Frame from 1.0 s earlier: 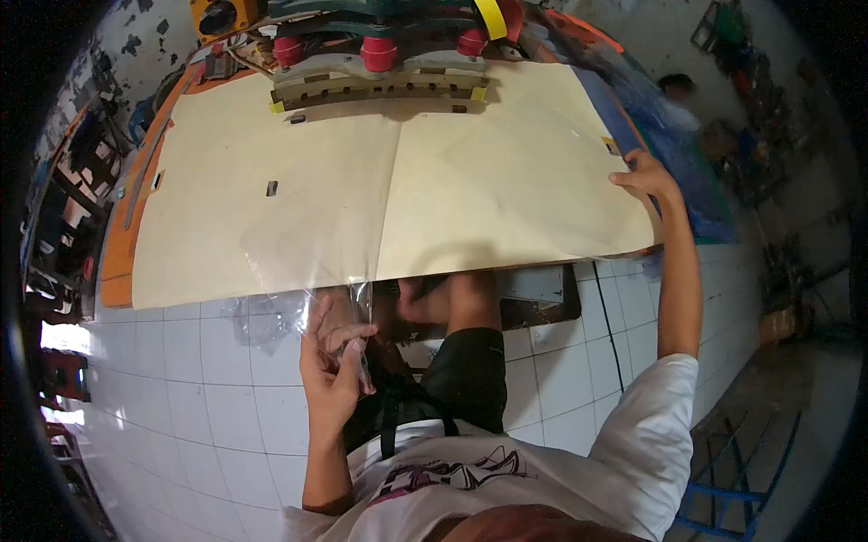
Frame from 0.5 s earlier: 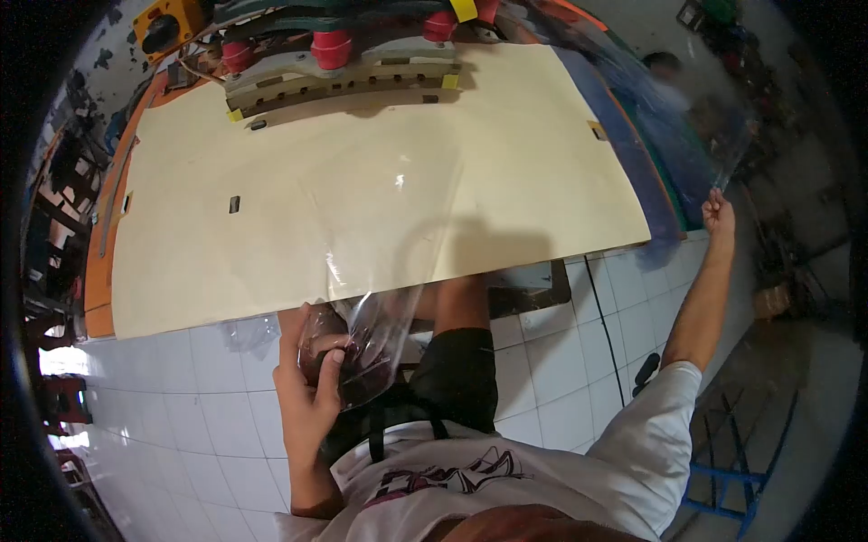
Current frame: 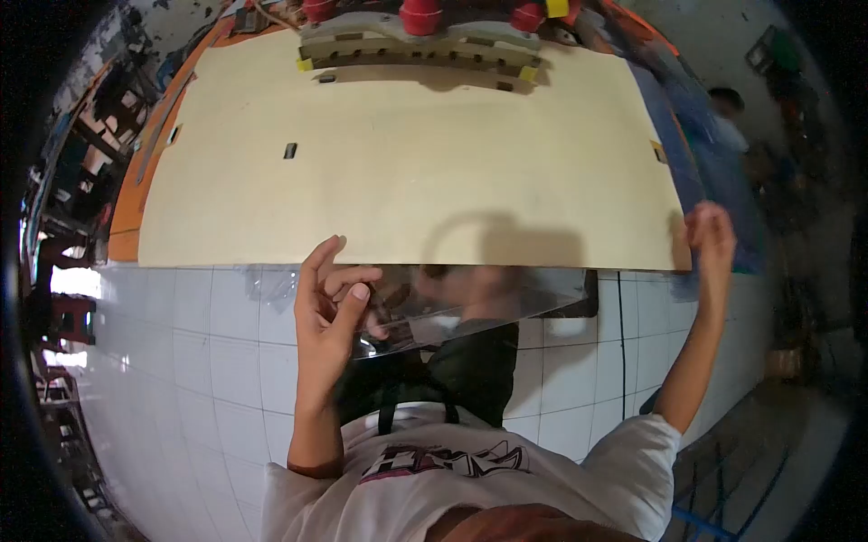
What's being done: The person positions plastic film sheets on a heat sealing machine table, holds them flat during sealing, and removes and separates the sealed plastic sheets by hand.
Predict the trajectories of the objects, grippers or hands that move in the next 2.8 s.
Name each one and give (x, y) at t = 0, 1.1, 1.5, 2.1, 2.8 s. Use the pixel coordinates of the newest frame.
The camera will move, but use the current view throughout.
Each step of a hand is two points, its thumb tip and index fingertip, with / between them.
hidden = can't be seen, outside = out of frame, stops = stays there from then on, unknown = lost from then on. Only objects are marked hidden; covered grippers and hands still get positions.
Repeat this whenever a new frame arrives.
clear plastic film sheet: (454, 271) (376, 237) (395, 228) (400, 217) (386, 177)
left hand: (365, 287)/(338, 242) (268, 268)/(231, 238) (398, 416)/(359, 414) (267, 533)/outside (298, 104)/(305, 96)
right hand: (704, 212)/(699, 204) (537, 254)/(530, 233) (543, 242)/(532, 226) (526, 158)/(516, 153) (502, 113)/(496, 113)

